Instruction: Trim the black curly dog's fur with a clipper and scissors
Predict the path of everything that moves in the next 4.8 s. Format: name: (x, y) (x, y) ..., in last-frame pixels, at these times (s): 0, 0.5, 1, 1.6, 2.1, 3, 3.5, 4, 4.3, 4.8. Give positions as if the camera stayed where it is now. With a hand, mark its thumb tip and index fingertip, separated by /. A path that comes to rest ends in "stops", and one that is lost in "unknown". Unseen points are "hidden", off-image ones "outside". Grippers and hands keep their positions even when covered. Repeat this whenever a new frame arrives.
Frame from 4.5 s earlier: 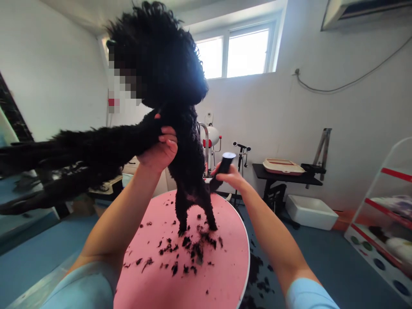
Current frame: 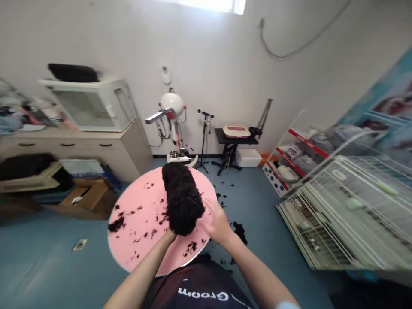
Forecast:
black curly dog: (181, 196) (177, 185) (186, 177) (182, 180) (182, 184) (185, 171) (187, 173) (188, 176) (188, 177) (184, 174)
white nozzle bottle: hidden hidden hidden hidden hidden (205, 134) (215, 140) (202, 162) (198, 161) (198, 161)
right hand: (214, 224)/(217, 209) (188, 189)/(191, 195) (205, 190)/(202, 191) (202, 205)/(199, 185) (205, 208)/(197, 194) (205, 154)/(196, 157) (211, 168)/(205, 162) (197, 177)/(197, 178) (183, 164)/(181, 163) (160, 151)/(160, 150)

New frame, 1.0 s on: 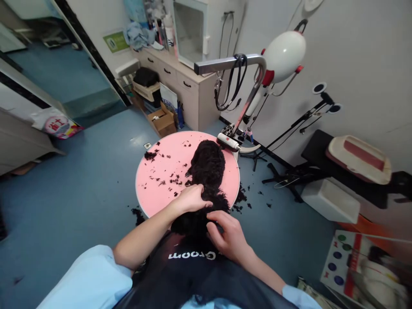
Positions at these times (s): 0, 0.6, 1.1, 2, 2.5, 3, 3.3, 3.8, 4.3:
black curly dog: (206, 179) (204, 175) (203, 176) (213, 170) (212, 174) (212, 177) (211, 178) (209, 171) (211, 169)
white nozzle bottle: hidden hidden hidden (274, 163) (281, 203) (240, 179) (236, 175) stops
left hand: (211, 201)/(204, 194) (201, 205)/(204, 201) (193, 202)/(198, 197) (221, 196)/(223, 187) (227, 197)/(227, 188) (216, 197)/(219, 201) (212, 199)/(216, 201) (212, 196)/(218, 199) (221, 193)/(224, 187)
right hand: (207, 218)/(204, 214) (198, 217)/(217, 195) (199, 223)/(207, 200) (254, 176)/(240, 167) (243, 199)/(242, 185) (226, 181)/(227, 180) (228, 153)/(228, 150) (217, 122)/(219, 121) (266, 159)/(253, 165)

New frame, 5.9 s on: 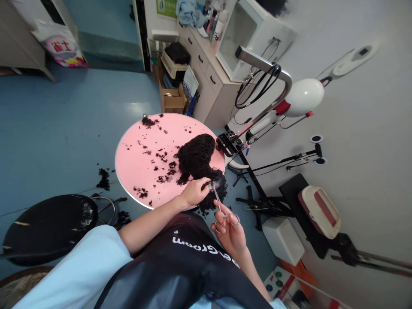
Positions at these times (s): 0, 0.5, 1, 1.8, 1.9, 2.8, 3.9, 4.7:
right hand: (229, 213)/(217, 202) (224, 214)/(215, 203) (220, 217)/(212, 205) (222, 215)/(212, 206) (221, 217)/(213, 205) (222, 219)/(213, 207) (224, 217)/(214, 208) (225, 215)/(213, 209)

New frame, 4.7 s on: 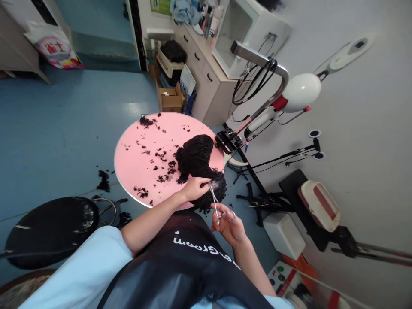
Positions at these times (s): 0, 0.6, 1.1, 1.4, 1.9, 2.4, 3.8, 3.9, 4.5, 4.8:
right hand: (225, 212)/(213, 206) (225, 211)/(216, 204) (222, 209)/(214, 203) (229, 210)/(217, 205) (233, 208)/(217, 206) (232, 208)/(220, 202) (224, 203)/(215, 199) (227, 205)/(216, 200) (230, 210)/(220, 206) (223, 207)/(217, 204)

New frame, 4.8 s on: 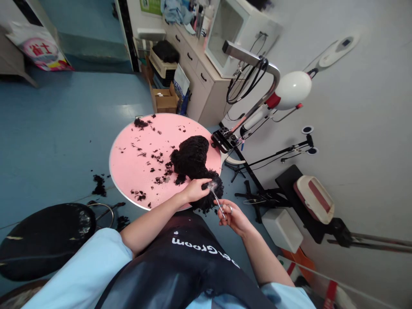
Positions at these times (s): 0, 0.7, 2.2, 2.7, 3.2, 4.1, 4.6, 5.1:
white nozzle bottle: hidden hidden hidden hidden (229, 176) (229, 176) (218, 175) (225, 171)
left hand: (209, 189)/(213, 180) (207, 188)/(212, 181) (177, 170)/(176, 177) (215, 183)/(214, 179) unknown
right hand: (221, 206)/(215, 203) (228, 204)/(217, 200) (216, 193)/(215, 195) (231, 170)/(230, 175) (204, 180)/(205, 174) (200, 189)/(197, 180) (206, 173)/(208, 170) (212, 174)/(214, 168)

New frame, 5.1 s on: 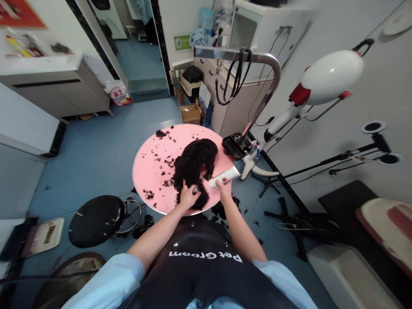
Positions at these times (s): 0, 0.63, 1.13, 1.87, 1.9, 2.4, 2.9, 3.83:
white nozzle bottle: (224, 178) (209, 178) (208, 178) (211, 179) (210, 179) (208, 179) (215, 181) (214, 181)
left hand: (199, 193)/(197, 186) (197, 194)/(195, 190) (196, 195)/(194, 191) (195, 195)/(193, 190) (195, 194)/(193, 190) (195, 194)/(193, 190) (195, 195)/(193, 188) (190, 191)/(190, 192)
right hand: (214, 181)/(219, 175) (201, 183)/(208, 177) (201, 183)/(208, 176) (204, 184)/(210, 179) (202, 185)/(209, 178) (199, 185)/(205, 177) (207, 186)/(210, 182) (191, 189)/(191, 189)

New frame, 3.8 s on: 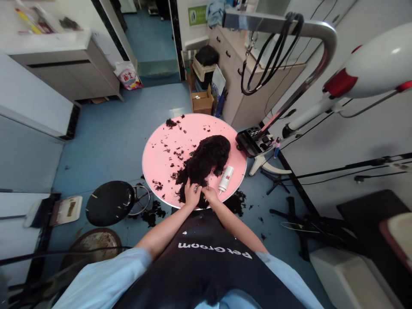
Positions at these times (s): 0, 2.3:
right hand: (201, 185)/(201, 184) (202, 201)/(198, 202)

